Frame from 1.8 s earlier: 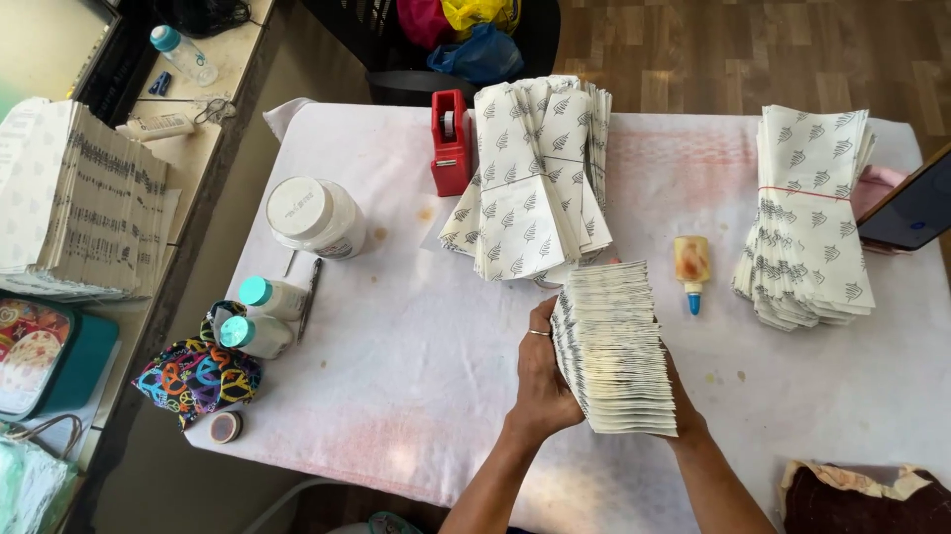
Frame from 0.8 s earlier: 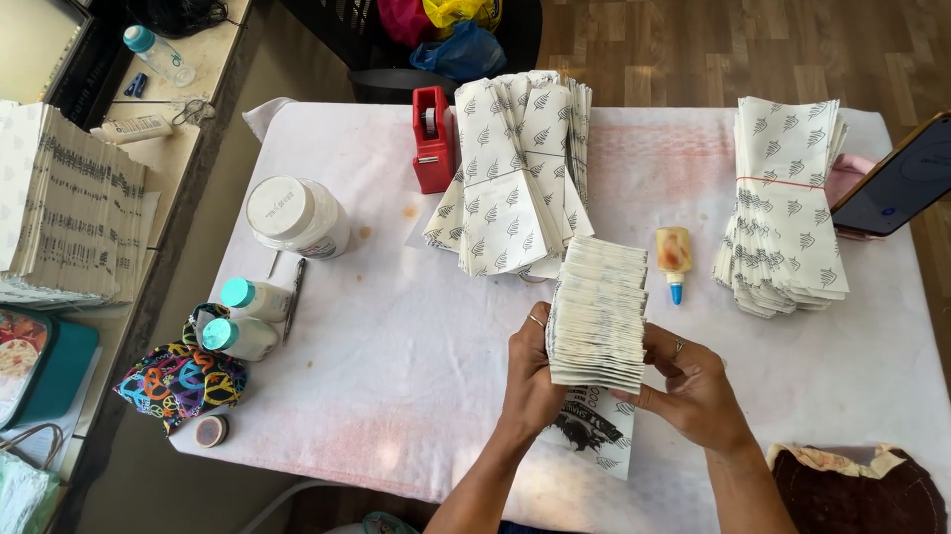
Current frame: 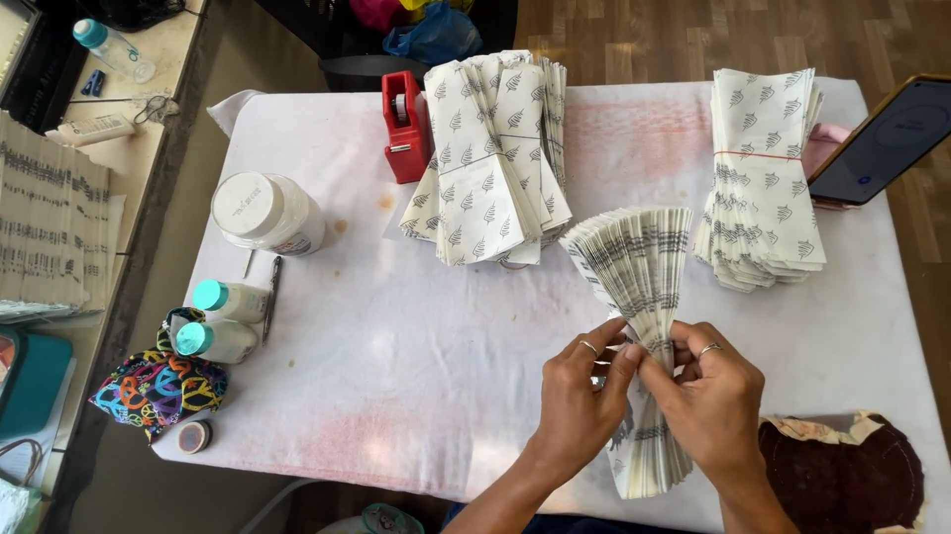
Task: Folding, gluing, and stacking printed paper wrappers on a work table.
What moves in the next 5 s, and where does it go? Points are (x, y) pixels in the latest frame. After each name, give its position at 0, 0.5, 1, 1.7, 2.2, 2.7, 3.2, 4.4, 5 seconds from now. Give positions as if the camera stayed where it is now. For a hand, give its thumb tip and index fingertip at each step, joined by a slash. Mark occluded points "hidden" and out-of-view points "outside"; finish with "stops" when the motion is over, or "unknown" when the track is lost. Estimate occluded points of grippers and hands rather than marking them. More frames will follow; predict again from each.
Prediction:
stack of printed paper wrappers: (642, 338) (638, 343) (639, 345) (635, 341) (640, 338) (593, 327) (623, 338) (643, 311) (635, 297)
left hand: (634, 352)/(623, 320) (639, 353)/(625, 367) (636, 353)/(617, 372) (630, 344)/(606, 368) (624, 349)/(617, 353) (561, 324)/(569, 322) (582, 334)/(599, 309) (632, 362)/(601, 321) (631, 357)/(608, 304)
right hand: (639, 350)/(663, 334) (640, 392)/(654, 333) (642, 384)/(653, 333) (645, 373)/(652, 327) (651, 355)/(665, 321) (828, 341)/(848, 301) (653, 346)/(647, 307) (627, 369)/(626, 357) (623, 367)/(650, 318)

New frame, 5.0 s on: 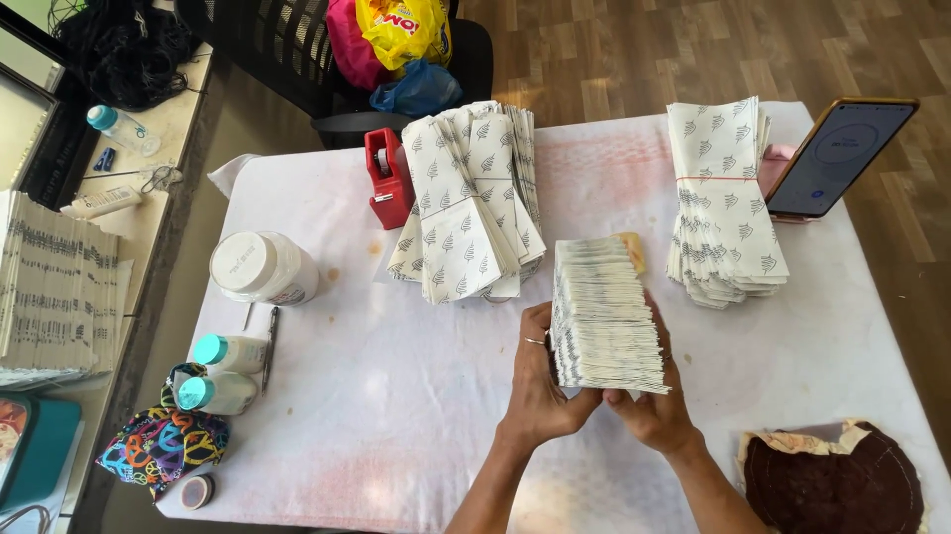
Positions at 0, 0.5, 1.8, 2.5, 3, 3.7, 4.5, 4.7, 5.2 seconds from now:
stack of printed paper wrappers: (606, 317) (605, 311) (534, 377) (457, 310) (421, 364) (428, 372) (468, 391) (488, 395) (543, 386)
green plastic pack of bags: hidden hidden outside outside outside outside outside outside (268, 401)
left hand: (605, 376)/(579, 326) (603, 370)/(593, 339) (497, 378)/(474, 334) (438, 378)/(421, 378) (393, 398)/(380, 389) (335, 459)/(333, 419) outside outside (290, 409)/(259, 379)
right hand: (603, 386)/(626, 337) (608, 378)/(597, 351) (571, 392)/(577, 363) (477, 356)/(480, 335) (455, 373)/(454, 343) (441, 376)/(451, 368) (474, 389)/(466, 369) (500, 389)/(489, 370) (558, 387)/(547, 367)

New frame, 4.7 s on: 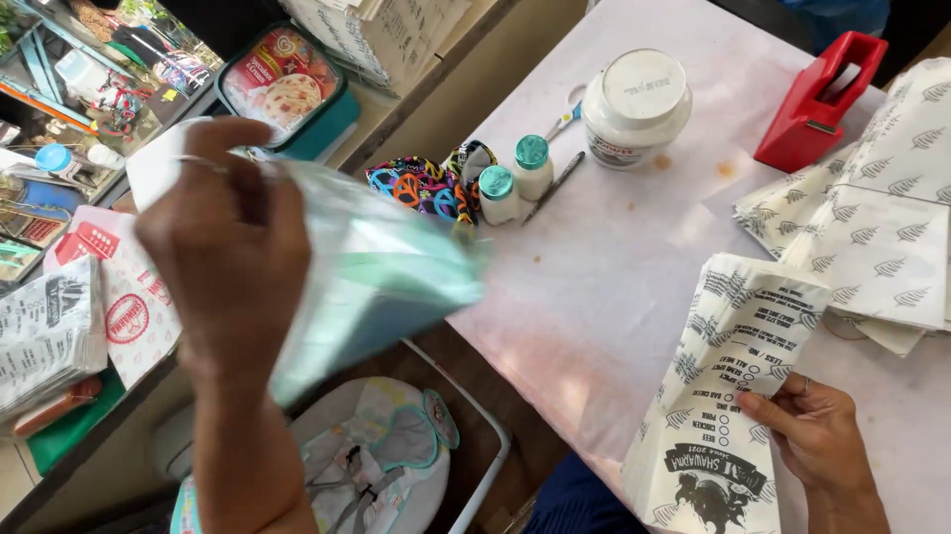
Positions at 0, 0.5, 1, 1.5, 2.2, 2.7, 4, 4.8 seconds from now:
stack of printed paper wrappers: (725, 398) (790, 437) (773, 442) (783, 447) (858, 485) (942, 517) outside outside
green plastic pack of bags: (364, 274) (631, 267) (606, 257) (572, 250) (612, 269) (700, 327) outside outside
left hand: (253, 165)/(269, 146) (613, 282)/(610, 232) (616, 307)/(633, 298) (584, 323)/(580, 311) (630, 310)/(617, 301) (697, 330)/(666, 342) outside/(947, 286) outside
right hand: (749, 405)/(747, 379) (814, 454)/(808, 424) (794, 453)/(783, 429) (805, 448)/(792, 422) (889, 500)/(884, 473) outside outside outside

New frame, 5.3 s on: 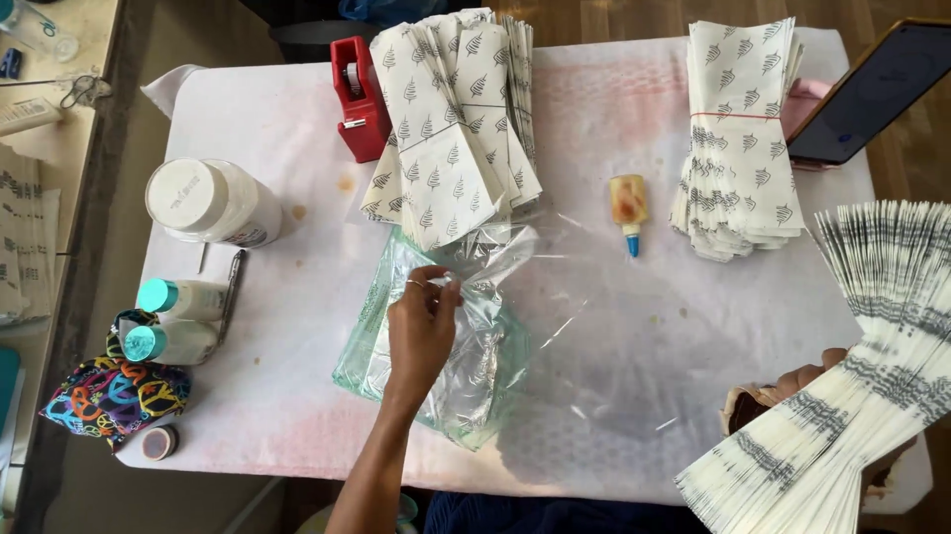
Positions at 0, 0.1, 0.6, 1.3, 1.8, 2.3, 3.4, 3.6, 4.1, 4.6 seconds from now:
stack of printed paper wrappers: (854, 389) (874, 395) (807, 384) (581, 373) (657, 375) (703, 355) (682, 288) (675, 300) (665, 356) (691, 325)
clear plastic bag: (542, 311) (569, 337) (572, 364) (556, 330) (542, 300) (557, 286) (554, 364) (493, 310) (508, 275) (562, 375)
left hand: (457, 282)/(453, 278) (449, 279)/(441, 272) (470, 282)/(471, 282) (605, 334)/(599, 308) (504, 263)/(460, 270) (467, 266)/(524, 179) (632, 333)/(586, 339) (595, 343)/(579, 352) (606, 343)/(590, 282) (557, 334)/(616, 227)
right hand: (908, 399)/(895, 385) (890, 403)/(875, 388) (742, 377)/(727, 358) (605, 380)/(597, 345) (656, 378)/(647, 352) (715, 379)/(713, 343) (676, 335)/(703, 291) (701, 392)/(832, 299) (710, 372)/(671, 341) (726, 394)/(751, 389)

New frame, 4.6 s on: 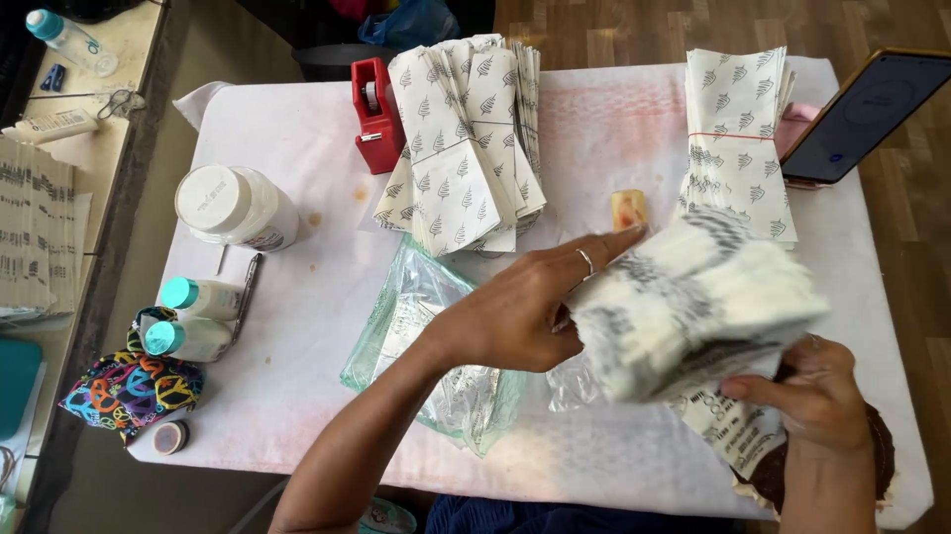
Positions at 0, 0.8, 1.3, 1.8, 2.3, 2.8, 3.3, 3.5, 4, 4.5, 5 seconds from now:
stack of printed paper wrappers: (698, 323) (665, 328) (715, 296) (643, 315) (605, 351) (610, 334) (648, 346) (652, 345) (642, 337) (602, 327) (646, 330)
clear plastic bag: (576, 356) (547, 255) (546, 258) (542, 265) (531, 275) (570, 251) (630, 214) (639, 220) (628, 274) (608, 297) (649, 294)
left hand: (572, 319)/(629, 218) (533, 303)/(571, 244) (547, 326)/(550, 221) (560, 351)/(563, 232) (536, 349)/(574, 251) (614, 343)/(669, 327) (584, 291)/(564, 277) (554, 281)/(561, 272) (629, 363)/(634, 356) (701, 361)/(693, 369) (675, 342)/(594, 291)
right hand: (734, 389)/(758, 384) (696, 343)/(675, 338) (729, 361)/(773, 319) (671, 363)/(682, 309) (649, 362)/(638, 334) (638, 366)/(651, 346) (661, 362)/(662, 325) (672, 363)/(668, 329) (659, 352)/(655, 330) (703, 347)/(697, 326) (686, 348)/(685, 323)

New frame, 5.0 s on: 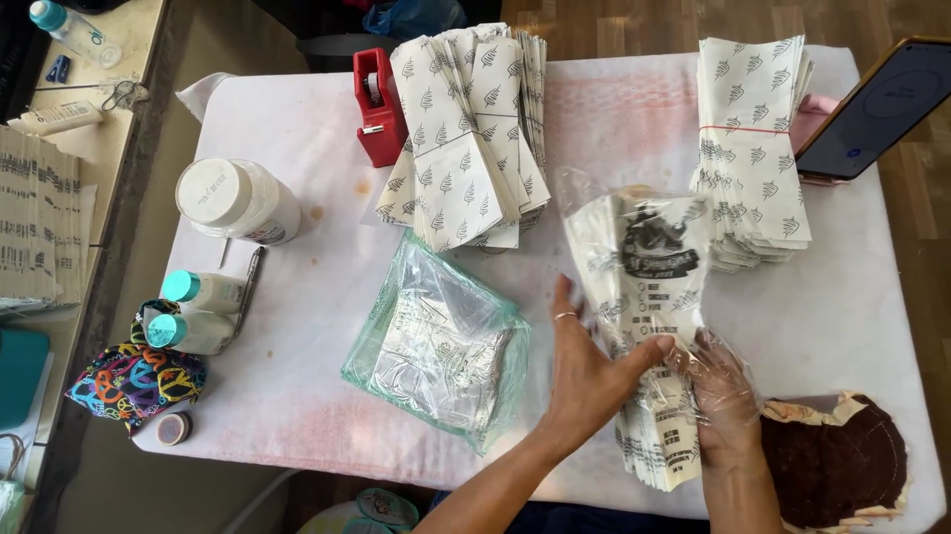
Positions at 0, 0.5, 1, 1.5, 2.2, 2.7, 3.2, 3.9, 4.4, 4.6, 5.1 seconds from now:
stack of printed paper wrappers: (646, 334) (662, 327) (613, 333) (605, 330) (597, 332) (594, 334) (604, 332) (738, 310) (732, 328) (737, 327) (768, 340)
clear plastic bag: (651, 297) (665, 316) (620, 337) (619, 338) (611, 336) (608, 342) (613, 340) (712, 309) (701, 323) (705, 322) (742, 328)
left hand: (673, 350)/(593, 295) (680, 433)/(634, 401) (642, 346)/(653, 348) (653, 377)/(692, 329) (558, 318)/(577, 313) (584, 327)/(596, 340) (598, 344)/(616, 328) (678, 355)/(618, 334) (670, 369)/(636, 336) (698, 379)/(681, 270) (736, 299)/(696, 299)
right hand: (688, 352)/(688, 326) (679, 349)/(694, 295) (674, 343)/(683, 358) (623, 338)/(626, 341) (629, 379)/(644, 320) (643, 380)/(665, 337) (628, 375)/(691, 313) (752, 441)/(883, 258) (750, 364)/(807, 254) (728, 352)/(788, 255) (740, 431)/(800, 268)

